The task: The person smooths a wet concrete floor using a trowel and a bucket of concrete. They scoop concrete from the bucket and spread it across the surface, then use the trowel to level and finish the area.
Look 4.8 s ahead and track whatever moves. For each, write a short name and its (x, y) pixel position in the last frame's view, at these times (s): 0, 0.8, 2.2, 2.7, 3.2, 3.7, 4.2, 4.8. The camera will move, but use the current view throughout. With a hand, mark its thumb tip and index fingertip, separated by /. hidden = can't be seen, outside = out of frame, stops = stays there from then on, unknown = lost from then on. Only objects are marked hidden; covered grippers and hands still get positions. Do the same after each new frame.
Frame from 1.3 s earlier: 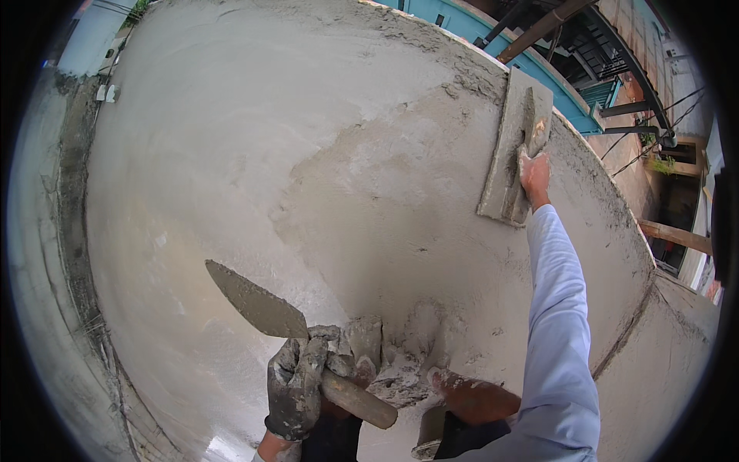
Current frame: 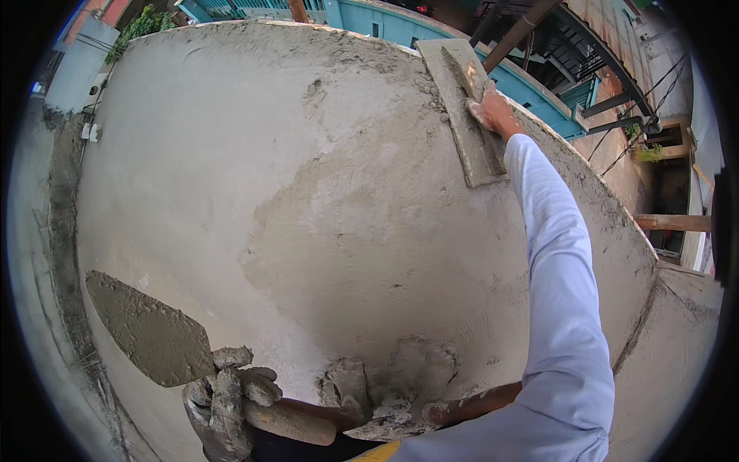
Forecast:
rectangular concrete float: (468, 112) (443, 109) (432, 63) (405, 59) (400, 66) (386, 91) (353, 124) (341, 186)
pointed trowel with wooden handle: (179, 352) (171, 386) (168, 376) (172, 394) (169, 390) (171, 394) (171, 393) (169, 400)
left hand: (222, 376)/(236, 360) (214, 402)/(221, 385) (196, 390)/(211, 381) (195, 405)/(214, 399) (197, 404)/(212, 395) (202, 404)/(216, 398) (210, 406)/(224, 396) (212, 419)/(223, 398)
right hand: (472, 107)/(493, 91) (442, 106)/(461, 81) (426, 51)/(446, 33) (395, 50)/(418, 37) (393, 57)/(415, 43) (389, 89)/(399, 56) (365, 121)/(373, 88) (356, 196)/(361, 153)

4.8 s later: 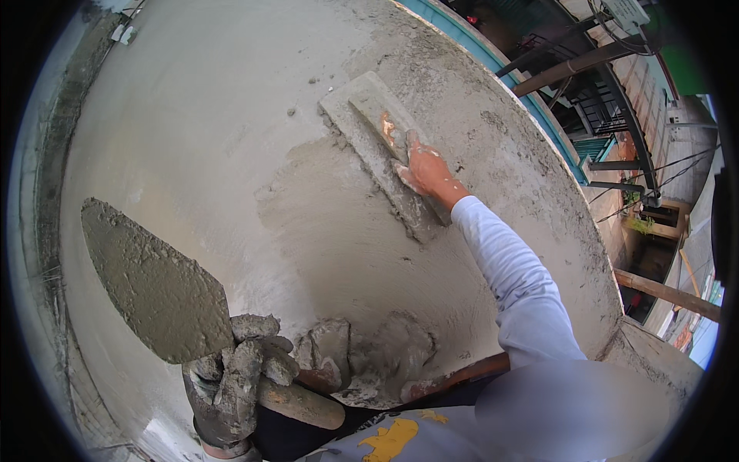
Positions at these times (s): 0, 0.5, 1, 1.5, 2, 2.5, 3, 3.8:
rectangular concrete float: (388, 155) (467, 198) (320, 187) (338, 135) (333, 177) (363, 179) (377, 197) (543, 201)
pointed trowel with wooden handle: (192, 318) (189, 313) (176, 308) (140, 353) (169, 293) (142, 302) (180, 297) (137, 290)
left hand: (252, 344)/(257, 323) (244, 340)/(255, 322) (238, 336)/(237, 308) (182, 365)/(193, 342) (214, 318)/(235, 295) (179, 329)/(207, 306) (235, 345)/(255, 309) (174, 326)/(187, 304)
right hand: (399, 168)/(415, 133) (470, 215)/(497, 201) (329, 215)/(341, 178) (335, 138)/(356, 105) (345, 201)/(350, 167) (361, 192)/(395, 168) (375, 218)/(394, 184) (548, 201)/(564, 205)

